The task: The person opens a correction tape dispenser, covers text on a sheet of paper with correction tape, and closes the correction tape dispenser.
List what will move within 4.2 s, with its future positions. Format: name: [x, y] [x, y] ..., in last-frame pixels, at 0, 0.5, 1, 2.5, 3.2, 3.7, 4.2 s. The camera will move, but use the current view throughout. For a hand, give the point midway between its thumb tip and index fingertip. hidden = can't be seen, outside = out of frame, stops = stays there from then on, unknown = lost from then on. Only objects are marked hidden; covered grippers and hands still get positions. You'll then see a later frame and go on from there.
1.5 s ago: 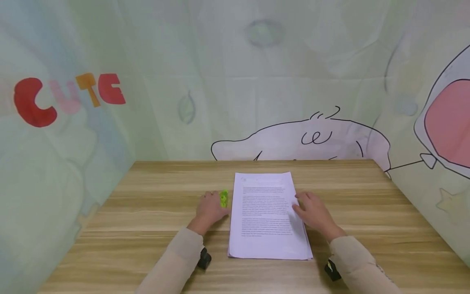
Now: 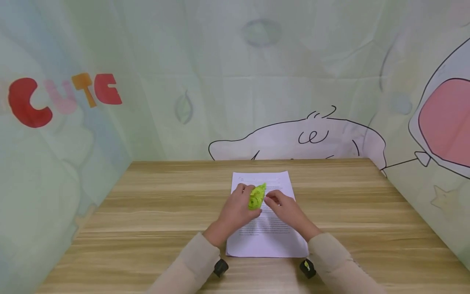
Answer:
green correction tape dispenser: [257, 197] [261, 198] [267, 202] [273, 205] stops
left hand: [249, 197] [254, 200] [258, 204] [254, 199] [256, 198] [260, 201] [259, 204]
right hand: [255, 197] [254, 198] [260, 198] [262, 202] [260, 205] stops

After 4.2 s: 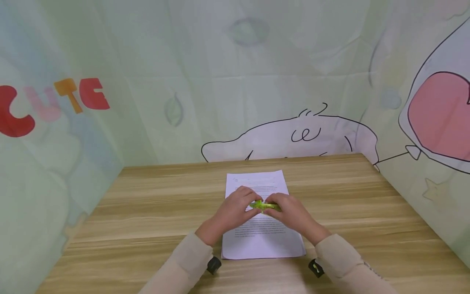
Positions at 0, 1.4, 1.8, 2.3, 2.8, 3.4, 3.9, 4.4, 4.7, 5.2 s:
green correction tape dispenser: [267, 206] [285, 197] [289, 191] [282, 192] [259, 193] [244, 194] [242, 193] stops
stack of printed white paper: [260, 215] [260, 215] [259, 213] [260, 216] [263, 224] stops
left hand: [253, 205] [240, 203] [245, 213] [248, 219] [250, 225] stops
right hand: [255, 208] [274, 192] [278, 186] [270, 190] [249, 192] [235, 193] stops

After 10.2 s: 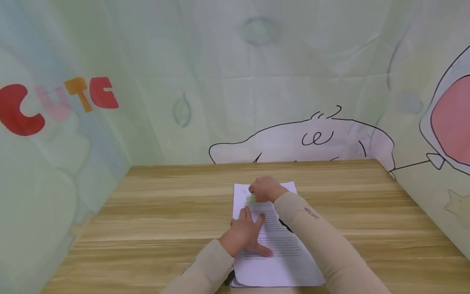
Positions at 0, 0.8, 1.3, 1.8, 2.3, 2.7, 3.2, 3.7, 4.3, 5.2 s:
green correction tape dispenser: [252, 198] [253, 197] [255, 197] [256, 198] [257, 197] [259, 196] [260, 197] stops
right hand: [246, 194] [247, 193] [249, 194] [250, 194] [251, 194] [252, 194] [254, 194] stops

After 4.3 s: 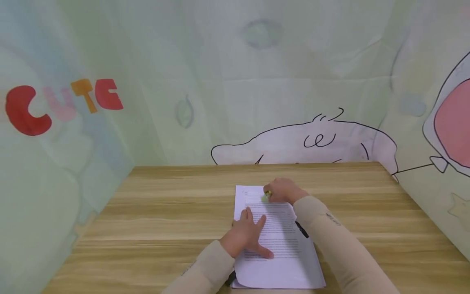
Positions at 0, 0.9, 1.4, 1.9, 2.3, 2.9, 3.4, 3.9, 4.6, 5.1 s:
right hand: [257, 196] [256, 198] [257, 197] [258, 197] [259, 198] [260, 197] [261, 198] [262, 197] [264, 197] [267, 198]

